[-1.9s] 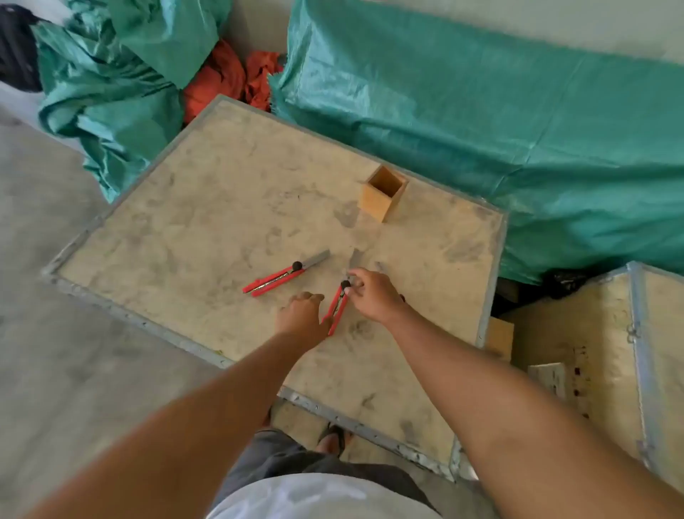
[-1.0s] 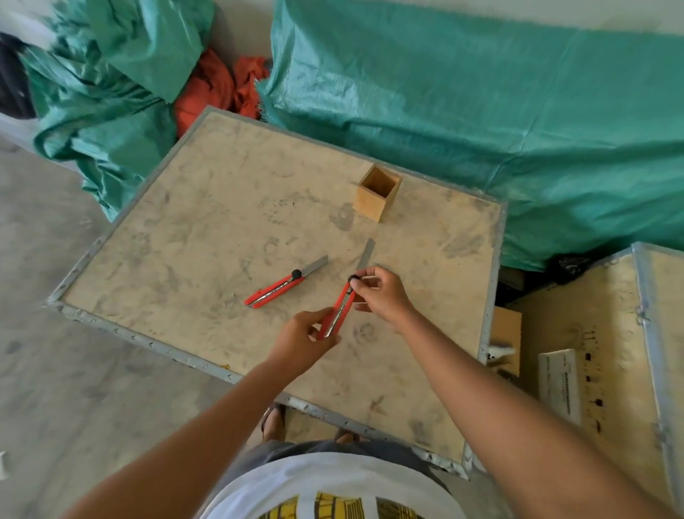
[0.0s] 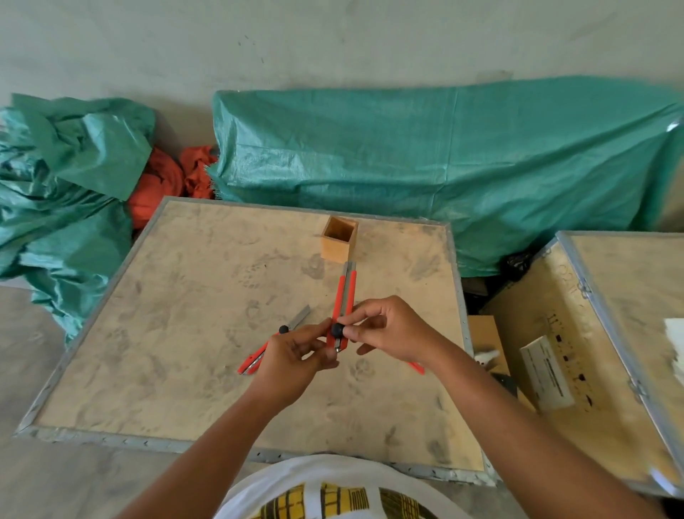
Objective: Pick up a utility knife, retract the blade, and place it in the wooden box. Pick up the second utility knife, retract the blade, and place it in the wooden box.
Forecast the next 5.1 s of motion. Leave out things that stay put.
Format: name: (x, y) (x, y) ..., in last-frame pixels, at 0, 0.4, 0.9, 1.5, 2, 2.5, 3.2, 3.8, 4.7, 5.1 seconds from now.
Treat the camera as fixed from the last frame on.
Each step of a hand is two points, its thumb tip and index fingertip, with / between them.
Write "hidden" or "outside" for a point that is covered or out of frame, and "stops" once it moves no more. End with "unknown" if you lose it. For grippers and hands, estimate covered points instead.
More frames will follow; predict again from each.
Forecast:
red utility knife: (343, 306) (343, 289) (348, 280) (359, 237) (353, 207) (349, 225) stops
red utility knife: (260, 354) (260, 354) (260, 354) (260, 354) (260, 354) (260, 354) (260, 354) (272, 351) (295, 300) (302, 278)
left hand: (331, 353)/(337, 321) (335, 338)/(338, 303) (339, 327)/(339, 293) (348, 274)/(346, 248) (338, 232)/(321, 213) (338, 238)/(330, 226) (302, 260)/(298, 256) (260, 367)/(260, 355) (280, 332)/(281, 304) (290, 318)/(291, 293)
right hand: (347, 330)/(338, 320) (341, 319)/(343, 304) (345, 305)/(343, 291) (363, 245)/(358, 232) (356, 210)/(351, 203) (354, 222)/(348, 215) (327, 255)/(327, 247) (284, 336)/(287, 327) (303, 274)/(303, 263) (306, 291)/(299, 282)

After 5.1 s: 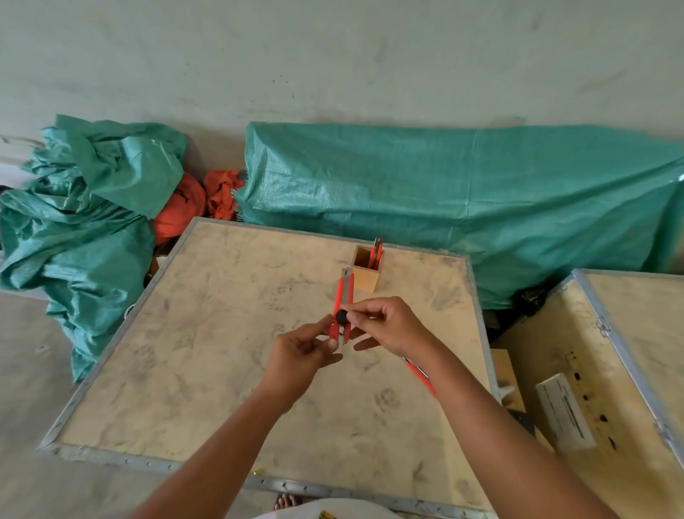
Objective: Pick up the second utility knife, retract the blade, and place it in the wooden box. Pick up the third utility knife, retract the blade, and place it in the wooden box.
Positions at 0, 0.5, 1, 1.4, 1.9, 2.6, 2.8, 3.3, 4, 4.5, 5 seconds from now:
red utility knife: (343, 305) (363, 298) (371, 284) (377, 275) (376, 237) (364, 257) stops
red utility knife: (421, 376) (421, 376) (421, 376) (421, 376) (421, 376) (421, 376) (421, 376) (421, 376) (429, 382) (425, 377) (386, 326)
left hand: (335, 345)/(335, 320) (360, 342)/(357, 314) (372, 324)/(368, 297) (374, 307)/(372, 283) (371, 259)/(366, 242) (359, 270)/(351, 257) (360, 270)/(352, 256) (385, 294)/(377, 286) (394, 345)/(396, 342) (393, 336)/(391, 331) (376, 340)/(376, 324)
right hand: (350, 318)/(341, 309) (366, 324)/(371, 317) (379, 304)/(375, 291) (384, 277)/(382, 272) (379, 243)/(378, 232) (375, 258)/(371, 249) (379, 259)/(377, 251) (405, 293)/(403, 284) (415, 366)/(409, 356) (409, 359)/(404, 349) (381, 306)/(381, 291)

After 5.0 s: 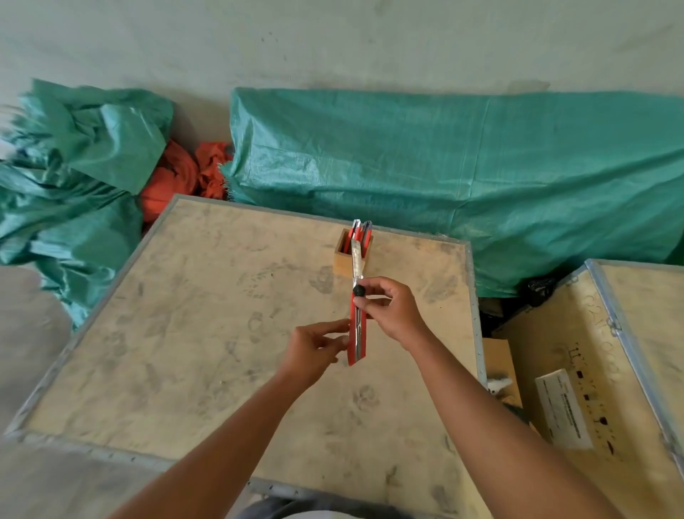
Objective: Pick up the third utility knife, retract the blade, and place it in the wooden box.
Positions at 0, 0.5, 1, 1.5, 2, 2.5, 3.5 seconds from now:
red utility knife: (358, 325) (330, 319) (332, 297) (346, 286) (362, 267) (372, 225) (365, 231)
left hand: (347, 340)/(349, 322) (316, 343)/(324, 322) (316, 327)/(324, 303) (330, 315)/(338, 293) (343, 297)/(350, 277) (353, 254)/(357, 240) (346, 255)/(345, 230)
right hand: (356, 301)/(357, 284) (343, 309)/(337, 296) (336, 322)/(328, 304) (342, 312)/(344, 300) (355, 290)/(364, 285) (374, 238)/(372, 225) (367, 247)/(365, 234)

